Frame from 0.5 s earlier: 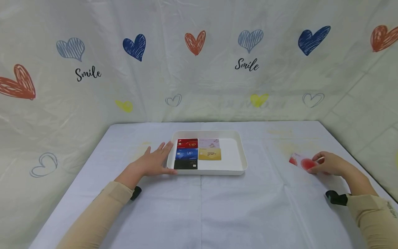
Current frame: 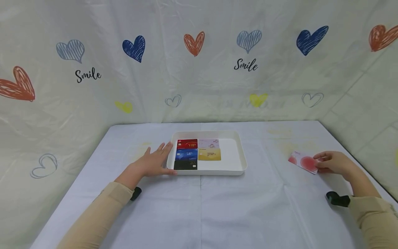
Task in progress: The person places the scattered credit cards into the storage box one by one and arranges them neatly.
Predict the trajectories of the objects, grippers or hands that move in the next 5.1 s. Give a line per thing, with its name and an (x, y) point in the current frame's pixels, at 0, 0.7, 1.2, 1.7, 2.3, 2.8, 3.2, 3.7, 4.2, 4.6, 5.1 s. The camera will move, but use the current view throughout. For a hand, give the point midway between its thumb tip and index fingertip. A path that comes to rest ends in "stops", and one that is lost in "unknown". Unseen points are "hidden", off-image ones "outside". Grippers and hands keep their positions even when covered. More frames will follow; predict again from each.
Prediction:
pink and white credit card: hidden (299, 154) (281, 147) (258, 143) (240, 146) (226, 148) (217, 151) (212, 157) (210, 163) stops

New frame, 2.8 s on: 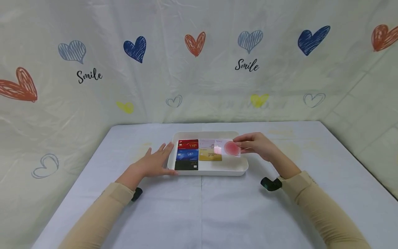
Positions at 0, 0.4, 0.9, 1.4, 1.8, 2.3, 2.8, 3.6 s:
pink and white credit card: (227, 148) (218, 152) (213, 157) (211, 163) (211, 163) (211, 164) (210, 164) hidden
right hand: (241, 143) (232, 147) (225, 152) (221, 158) (221, 162) stops

